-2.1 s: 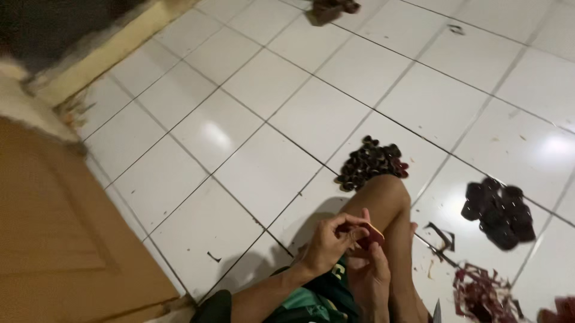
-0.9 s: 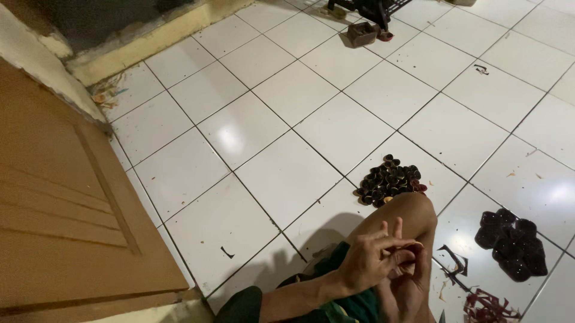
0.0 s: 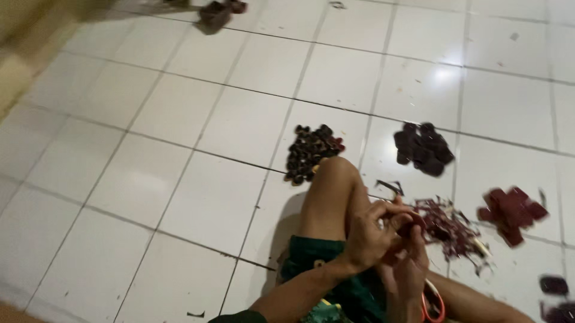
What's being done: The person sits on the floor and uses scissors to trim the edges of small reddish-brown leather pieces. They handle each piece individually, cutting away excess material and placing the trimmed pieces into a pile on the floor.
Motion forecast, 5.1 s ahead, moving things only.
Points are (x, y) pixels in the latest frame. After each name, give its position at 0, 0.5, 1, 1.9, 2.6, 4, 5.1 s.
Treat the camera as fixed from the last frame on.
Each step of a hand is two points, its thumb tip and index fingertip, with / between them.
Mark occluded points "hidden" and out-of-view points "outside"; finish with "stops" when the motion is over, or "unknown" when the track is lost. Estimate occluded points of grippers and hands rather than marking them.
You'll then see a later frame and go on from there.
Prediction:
reddish-brown leather piece with tan back: (411, 223) (398, 224) (419, 235) (422, 246) (464, 245) (531, 237) (531, 237)
orange-handled scissors: (431, 298) (431, 298) (431, 298) (431, 298) (431, 298) (431, 298) (497, 267)
reddish-brown leather piece with white backing: hidden hidden hidden hidden hidden (429, 156) (435, 245)
left hand: (408, 217)/(408, 210) (390, 214)/(392, 215) (412, 233)/(409, 230) (428, 244)/(430, 241) (458, 238)/(461, 237) (448, 166)/(449, 153) (427, 244)/(429, 233)
right hand: (417, 227)/(400, 204) (418, 226)/(390, 197) (428, 235)/(414, 210) (432, 255)/(432, 247) (493, 269)/(505, 257) (498, 239)/(505, 236) (435, 255)/(454, 256)

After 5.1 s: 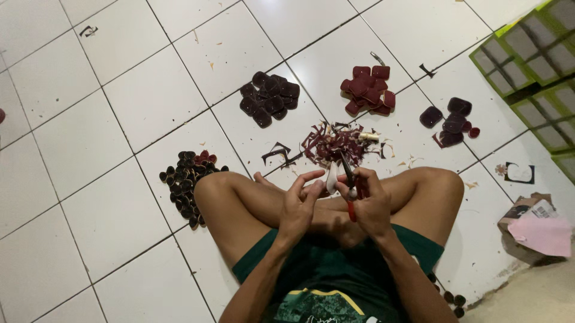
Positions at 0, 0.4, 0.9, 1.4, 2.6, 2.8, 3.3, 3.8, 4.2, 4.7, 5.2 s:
orange-handled scissors: (350, 190) (357, 202) (359, 201) (368, 199) (366, 200) (362, 199) (367, 207) (344, 233) (343, 232) stops
reddish-brown leather piece with white backing: (332, 178) (340, 182) (343, 182) (333, 178) (340, 179) (341, 186) (328, 176) (313, 164) stops
left hand: (323, 185)/(322, 172) (335, 195)/(323, 187) (336, 194)/(323, 190) (328, 189)/(319, 188) (330, 189)/(322, 171) (337, 197)/(335, 180) (325, 187)/(321, 179) (310, 176)/(306, 169) stops
right hand: (338, 184)/(349, 172) (345, 194)/(357, 182) (347, 189)/(363, 181) (350, 187)/(356, 183) (349, 188)/(358, 183) (355, 194)/(362, 184) (350, 195)/(365, 184) (338, 225)/(330, 234) stops

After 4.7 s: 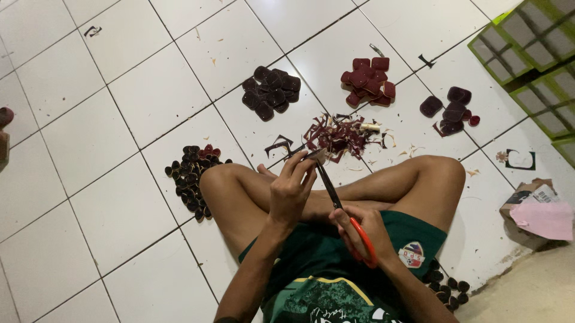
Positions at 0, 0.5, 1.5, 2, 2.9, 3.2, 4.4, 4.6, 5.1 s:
orange-handled scissors: (345, 217) (343, 215) (365, 207) stops
reddish-brown leather piece with white backing: (316, 156) (315, 156) (350, 179) (347, 172) (345, 180) (340, 184) (350, 186) (353, 180) (349, 176)
left hand: (312, 167)/(310, 161) (312, 167)/(309, 159) (341, 182)/(338, 175) (349, 178)/(346, 174) (342, 183)/(335, 156) (339, 187)/(337, 159) (344, 185)/(339, 175) (353, 180)/(345, 171) (344, 172)/(344, 164)
right hand: (339, 211)/(334, 224) (339, 210)/(332, 223) (362, 178)/(355, 174) (358, 171)/(351, 171) (348, 177)/(348, 175) (344, 189)/(343, 175) (351, 184)/(349, 178) (355, 174)/(361, 172) (354, 183)/(351, 176)

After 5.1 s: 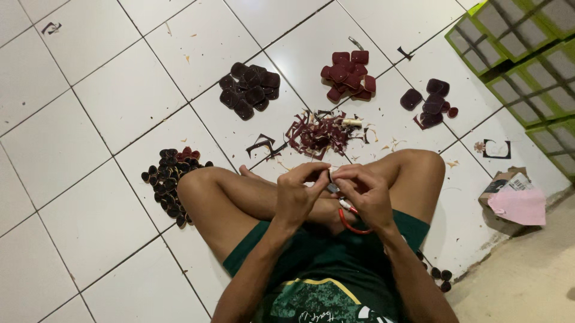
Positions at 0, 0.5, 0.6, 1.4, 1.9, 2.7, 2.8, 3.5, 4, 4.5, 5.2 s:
reddish-brown leather piece with white backing: (332, 175) (340, 173) (340, 176) (344, 183) (337, 179) (343, 175) (342, 174) (347, 180) (334, 186) (333, 184) (333, 176)
left hand: (326, 171)/(326, 163) (333, 179)/(328, 156) (333, 179)/(324, 163) (338, 183)/(334, 178) (338, 182)/(331, 174) (337, 179)/(337, 166) (337, 180)/(336, 169) (339, 189)/(336, 180) (333, 190)/(324, 180) (332, 186)/(328, 181) (328, 181)/(325, 170)
right hand: (337, 182)/(334, 175) (346, 173)/(343, 162) (344, 175)/(342, 167) (342, 185)/(341, 179) (340, 183)/(339, 174) (348, 170)/(349, 164) (349, 170)/(349, 162) (342, 178)/(344, 167) (341, 188)/(344, 178) (339, 186)/(342, 178) (342, 179)/(342, 170)

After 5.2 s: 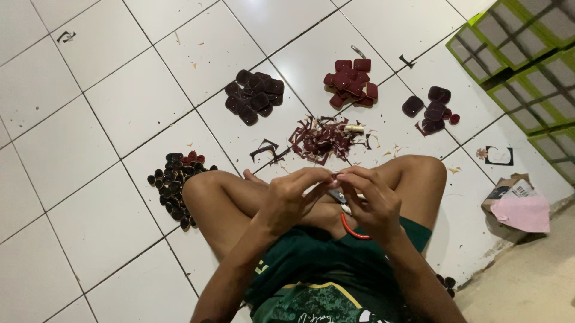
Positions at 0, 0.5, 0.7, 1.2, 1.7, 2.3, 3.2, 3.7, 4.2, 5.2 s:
reddish-brown leather piece with white backing: (335, 179) (342, 177) (340, 180) (335, 178) (333, 177) (351, 166) (349, 162) (339, 171) (333, 173) (332, 174)
left hand: (330, 185)/(327, 174) (332, 182)/(336, 173) (332, 183)/(333, 177) (339, 184)/(329, 173) (331, 184)/(330, 176) (345, 172)/(346, 159) (350, 171)/(348, 160) (337, 174)/(335, 167) (331, 181)/(327, 164) (324, 175)/(326, 169)
right hand: (343, 183)/(343, 174) (347, 174)/(350, 169) (345, 181)/(349, 173) (338, 180)/(341, 171) (341, 183)/(337, 176) (359, 165)/(361, 158) (350, 165)/(355, 161) (344, 175)/(339, 163) (338, 175)/(338, 166) (343, 172)/(330, 178)

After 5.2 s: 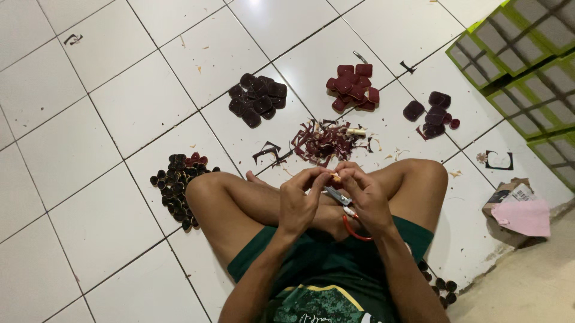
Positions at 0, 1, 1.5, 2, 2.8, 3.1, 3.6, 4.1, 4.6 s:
left hand: (327, 176)/(329, 170) (331, 175)/(341, 174) (329, 174)/(335, 171) (334, 182)/(335, 167) (335, 182)/(335, 177) (330, 183)/(326, 172) (325, 183)/(325, 179) (336, 183)/(336, 183) (330, 182)/(326, 174)
right hand: (345, 174)/(333, 180) (353, 172)/(335, 160) (358, 171)/(339, 167) (341, 179)/(340, 179) (353, 186)/(329, 168) (345, 177)/(327, 163) (350, 185)/(334, 164) (355, 181)/(338, 167) (342, 179)/(326, 160)

